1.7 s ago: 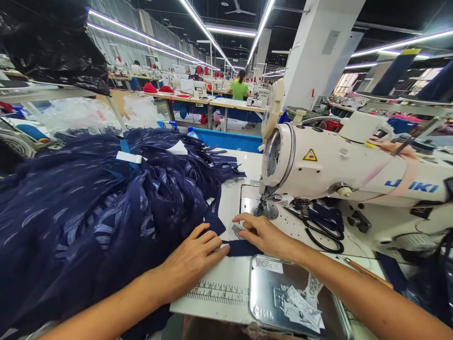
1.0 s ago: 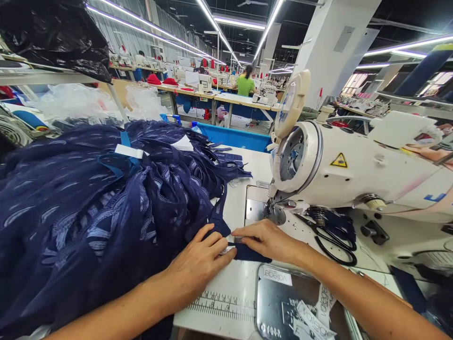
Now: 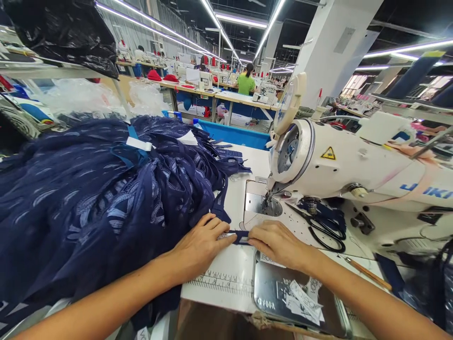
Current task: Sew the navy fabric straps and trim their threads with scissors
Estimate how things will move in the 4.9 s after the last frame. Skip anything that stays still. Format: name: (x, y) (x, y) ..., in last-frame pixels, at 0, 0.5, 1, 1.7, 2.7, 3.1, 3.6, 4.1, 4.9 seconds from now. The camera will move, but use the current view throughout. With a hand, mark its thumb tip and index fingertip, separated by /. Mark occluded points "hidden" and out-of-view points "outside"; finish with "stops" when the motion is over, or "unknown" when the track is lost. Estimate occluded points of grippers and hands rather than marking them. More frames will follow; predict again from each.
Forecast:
navy fabric strap: (240, 236) (238, 236) (238, 237) (243, 238) (249, 233) (258, 220) (244, 238) (256, 261) (239, 252)
small grey metal blade: (243, 240) hidden hidden (240, 225) (284, 227) (292, 230) stops
left hand: (220, 243)/(237, 239) (220, 244)/(237, 240) (221, 245)/(237, 240) (219, 244)/(236, 240) (229, 239)/(231, 241) (246, 224)/(244, 232) (244, 234)/(244, 237) (246, 254)/(237, 264) (242, 247)/(235, 254)
right hand: (250, 240)/(253, 247) (251, 240)/(253, 249) (254, 242)/(250, 250) (245, 227)/(249, 233) (287, 227)/(296, 233) (271, 247)/(269, 250) (253, 229)/(247, 233) (287, 227)/(277, 235) (246, 241)/(246, 248)

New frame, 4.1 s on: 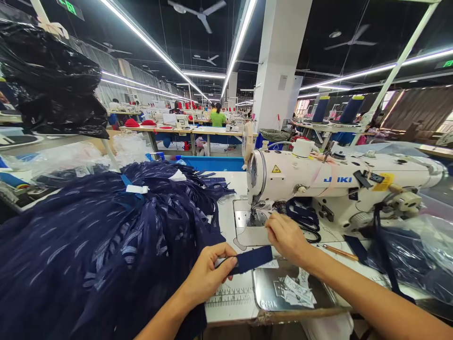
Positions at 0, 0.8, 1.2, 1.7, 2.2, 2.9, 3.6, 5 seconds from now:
navy fabric strap: (249, 261) (235, 258) (240, 259) (235, 253) (244, 240) (251, 258) (253, 269) (218, 222)
left hand: (240, 257)/(236, 268) (236, 252)/(233, 261) (239, 256)/(240, 265) (229, 261)/(229, 272) (238, 259)/(240, 259) (245, 260)/(245, 262) (248, 263)/(247, 277) (221, 236)/(218, 241)
right hand: (267, 228)/(262, 238) (238, 247)/(241, 255) (247, 249)/(248, 258) (282, 232)/(276, 236) (248, 255)/(246, 259) (262, 252)/(254, 251) (266, 266)/(263, 278) (245, 302)/(247, 314)

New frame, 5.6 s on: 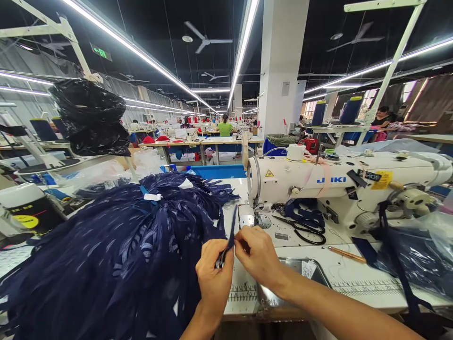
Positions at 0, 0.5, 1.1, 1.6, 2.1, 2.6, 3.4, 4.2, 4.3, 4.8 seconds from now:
navy fabric strap: (231, 236) (220, 225) (225, 231) (231, 236) (227, 234) (234, 233) (238, 259) (250, 248) (249, 241) (245, 242)
left hand: (231, 248)/(232, 250) (224, 239)/(222, 245) (224, 246)/(224, 253) (232, 253)/(230, 260) (232, 247)/(231, 257) (236, 247)/(235, 258) (244, 256)/(246, 270) (244, 255)/(250, 255) (243, 255)/(247, 256) (240, 251)/(240, 254)
right hand: (240, 240)/(237, 249) (233, 273)/(232, 290) (235, 255)/(238, 266) (236, 250)/(241, 262) (237, 249)/(234, 255) (243, 238)/(241, 252) (248, 254)/(253, 261) (252, 252)/(251, 254) (251, 249)/(249, 254) (262, 239)/(258, 237)

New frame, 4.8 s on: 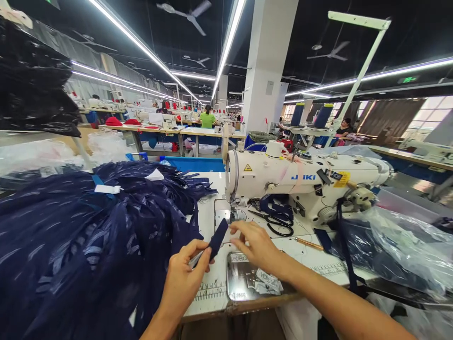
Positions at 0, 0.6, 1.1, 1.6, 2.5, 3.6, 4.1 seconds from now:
navy fabric strap: (217, 240) (216, 238) (215, 238) (211, 240) (204, 241) (194, 235) (195, 233)
small grey metal blade: (251, 228) (249, 224) (220, 242) (220, 242) (219, 237) (208, 241) (211, 239)
left hand: (211, 250)/(212, 254) (211, 248)/(210, 250) (215, 252)/(216, 252) (215, 255)/(218, 253) (202, 243)/(197, 245) (204, 246)/(202, 246) (205, 250)/(204, 248)
right hand: (236, 236)/(231, 234) (253, 226)/(257, 231) (225, 246)/(233, 253) (222, 247)/(231, 254) (218, 241)/(224, 252) (210, 247)/(213, 258) (211, 244)/(211, 253)

